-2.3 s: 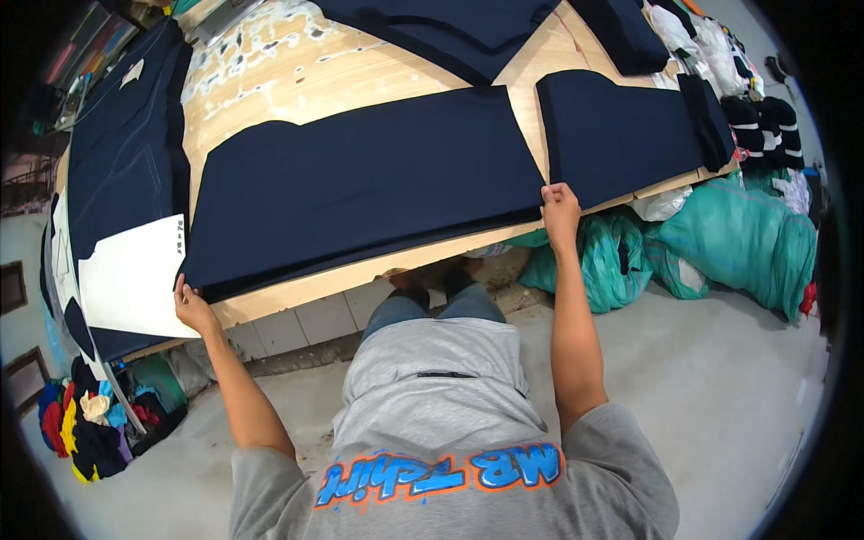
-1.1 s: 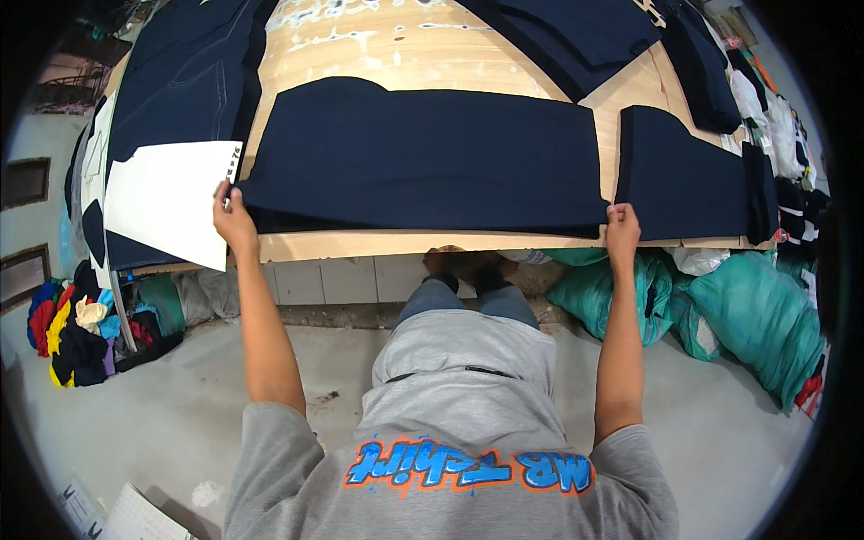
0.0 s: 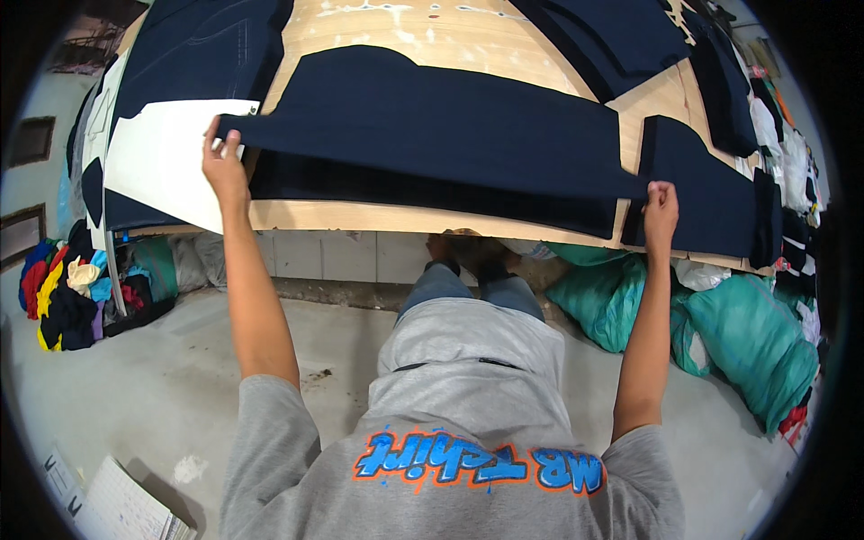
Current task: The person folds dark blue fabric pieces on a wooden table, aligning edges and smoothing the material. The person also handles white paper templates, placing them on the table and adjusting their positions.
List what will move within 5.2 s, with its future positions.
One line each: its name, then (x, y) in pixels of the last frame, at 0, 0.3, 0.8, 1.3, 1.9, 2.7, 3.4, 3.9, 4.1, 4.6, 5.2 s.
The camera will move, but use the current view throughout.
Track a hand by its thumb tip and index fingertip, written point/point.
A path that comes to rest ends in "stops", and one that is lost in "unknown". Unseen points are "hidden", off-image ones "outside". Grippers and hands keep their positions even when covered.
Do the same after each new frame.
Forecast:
dark blue cut fabric panel: (439, 128) (447, 131) (440, 139) (444, 140) (446, 139) (422, 146) (435, 140) (451, 57) (454, 36) (448, 123) (440, 132)
left hand: (236, 131)/(221, 116) (270, 185)/(273, 173) (261, 174)/(260, 165) (266, 176)/(264, 167) (261, 184)/(256, 177) (263, 186)/(252, 184) (253, 169)/(258, 178) (203, 55)/(212, 63) (186, 70)/(199, 74) (258, 164)/(269, 175) (248, 175)/(263, 182)
right hand: (652, 183)/(651, 188) (630, 211)/(629, 217) (624, 216)/(621, 222) (616, 219)/(617, 224) (611, 227)/(613, 232) (615, 216)/(621, 225) (620, 204)/(618, 218) (690, 112)/(681, 119) (701, 132)/(691, 135) (617, 196)/(614, 202) (620, 222)/(618, 227)

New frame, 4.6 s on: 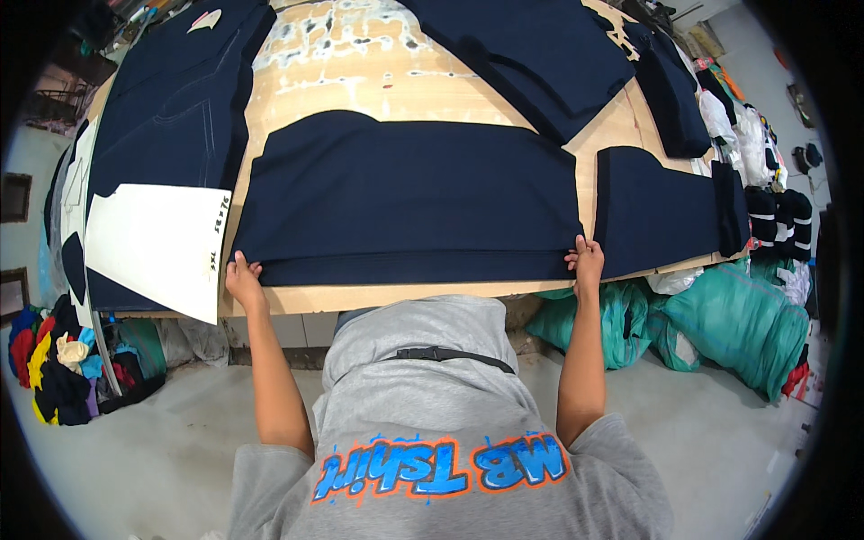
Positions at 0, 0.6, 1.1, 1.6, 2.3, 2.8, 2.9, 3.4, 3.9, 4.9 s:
dark blue cut fabric panel: (412, 196) (406, 203) (408, 208) (407, 209) (398, 214) (400, 214) (399, 213) (400, 211) (396, 211) (426, 224)
left hand: (236, 250)/(248, 259) (228, 261)/(243, 266) (227, 265)/(242, 269) (225, 271)/(237, 269) (225, 278)/(240, 290) (233, 279)/(247, 289) (235, 277)/(246, 289) (234, 275)/(242, 283) (244, 275)/(243, 284) (445, 254)/(445, 224)
right hand: (579, 233)/(577, 239) (585, 258)/(584, 262) (583, 264)/(581, 269) (581, 265)/(580, 270) (582, 266)/(581, 271) (581, 264)/(581, 269) (580, 261)/(580, 267) (583, 260)/(587, 265) (583, 263)/(588, 267) (448, 238)/(455, 209)

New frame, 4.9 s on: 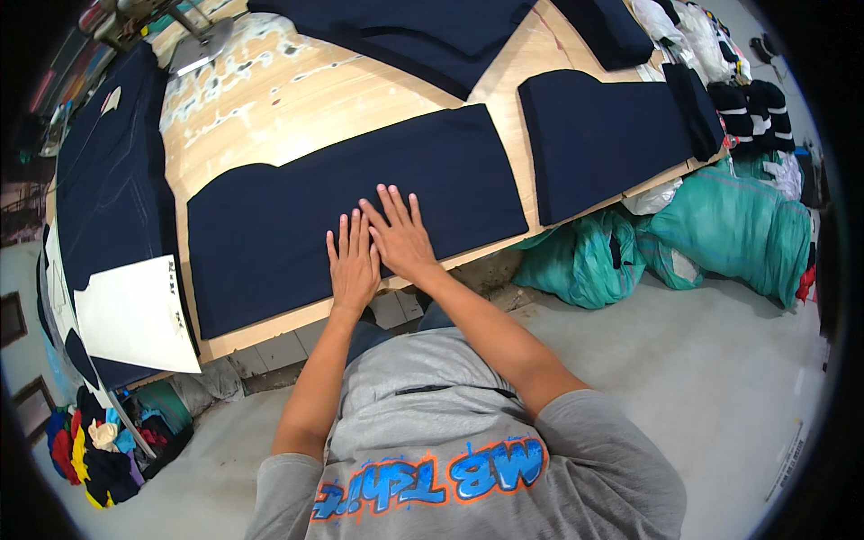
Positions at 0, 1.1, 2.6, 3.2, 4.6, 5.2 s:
dark blue cut fabric panel: (358, 213) (358, 213) (354, 212) (349, 209) (375, 201) (375, 201)
left hand: (374, 244)/(364, 215) (238, 251)/(223, 231) (372, 157)/(360, 138) (365, 166)/(364, 155) (296, 278)/(277, 260) (329, 271)/(308, 253)
right hand: (371, 228)/(368, 198) (488, 133)/(496, 112) (475, 127)/(461, 106) (481, 133)/(475, 120) (494, 166)/(508, 169) (508, 171)/(515, 174)

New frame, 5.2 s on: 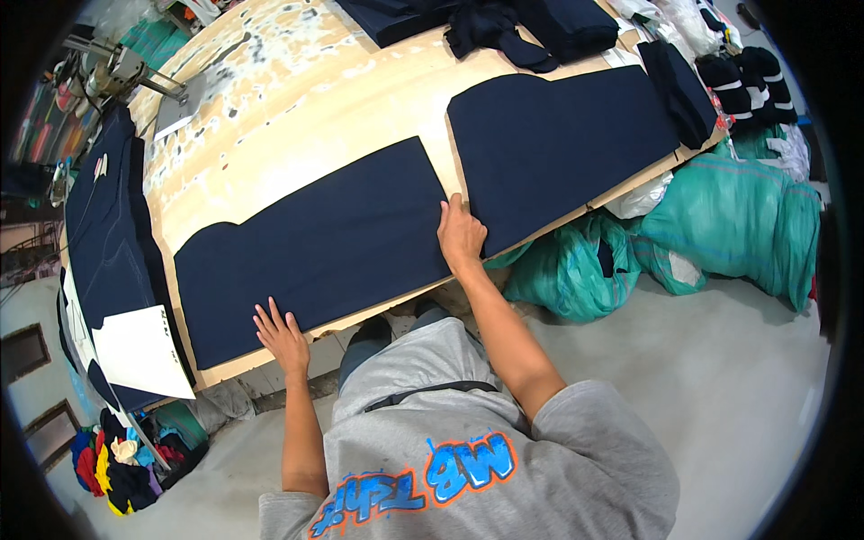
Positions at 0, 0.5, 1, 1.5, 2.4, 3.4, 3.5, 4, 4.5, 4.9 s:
dark blue cut fabric panel: (560, 148) (560, 148) (560, 148) (560, 148) (570, 142) (582, 140) (583, 142) (588, 141) (580, 132) (573, 80)
left hand: (288, 315)/(270, 300) (312, 303)/(290, 289) unknown
right hand: (445, 204)/(455, 206) (373, 207)/(369, 179) (379, 229)/(375, 199) (468, 250)/(455, 232) (502, 244)/(499, 236) (513, 239)/(513, 232) (512, 238)/(511, 231) (517, 220)/(516, 209) (630, 165)/(629, 139) (671, 139)/(669, 123)

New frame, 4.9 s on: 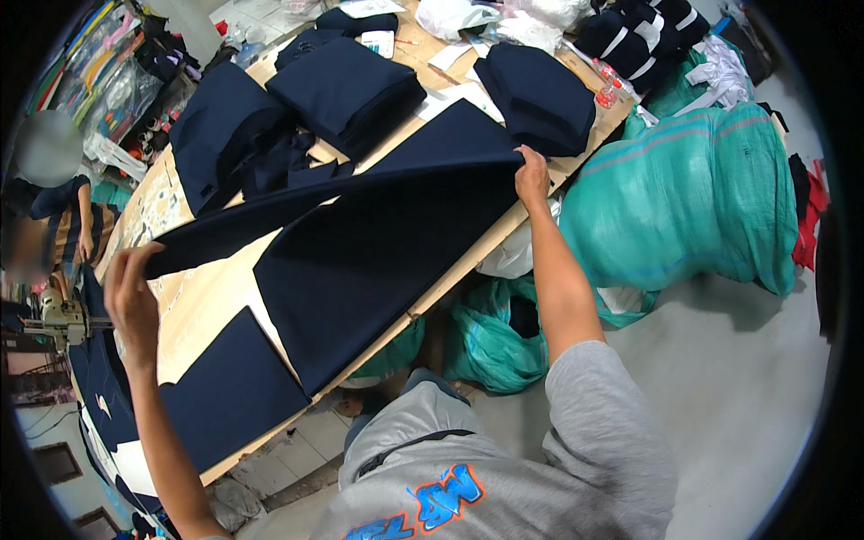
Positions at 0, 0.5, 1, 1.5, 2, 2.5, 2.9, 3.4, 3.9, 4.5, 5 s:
dark blue cut fabric panel: (358, 182) (243, 189) (172, 376) (140, 444) (145, 475) (168, 427) (205, 409) (208, 404) (228, 414) (207, 424) (192, 480)
right hand: (527, 165)/(517, 148) (510, 109)/(513, 101) (439, 295)/(420, 276) (291, 415)/(294, 396) (249, 445)/(249, 431) (389, 297)/(395, 267) (647, 162)/(669, 146) (802, 360)/(788, 268) unknown

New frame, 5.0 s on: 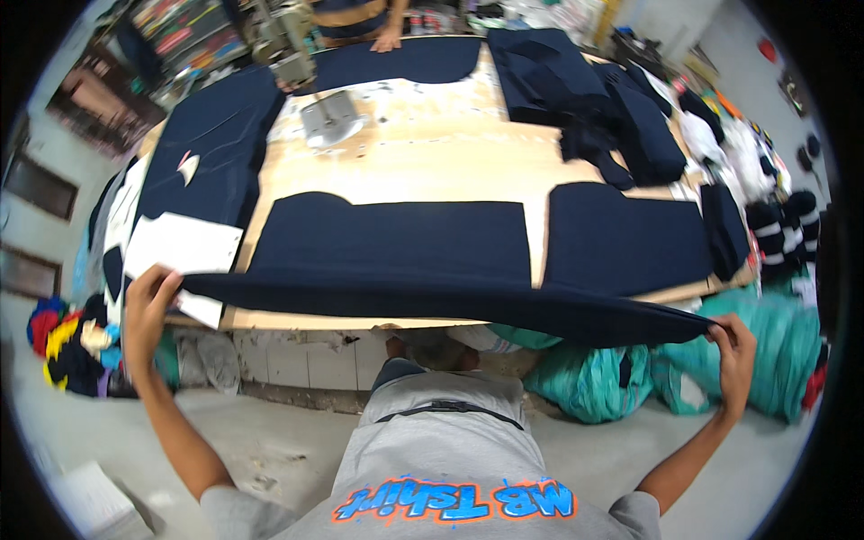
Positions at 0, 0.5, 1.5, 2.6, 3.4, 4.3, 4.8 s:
dark blue cut fabric panel: (439, 301) (351, 249) (391, 256) (372, 257) (378, 260) (368, 258) (374, 262)
left hand: (175, 275)/(175, 286) (163, 207)/(169, 208) (238, 287)/(234, 291) (230, 288)/(232, 295) (231, 289)/(233, 296) (239, 301)/(241, 308) (246, 299)/(247, 308)
right hand: (715, 324)/(712, 325) (607, 253)/(606, 253) (527, 290)/(547, 286) (542, 296)/(552, 296) (537, 306)/(539, 309) (543, 304)/(544, 310) (544, 305)/(547, 306)

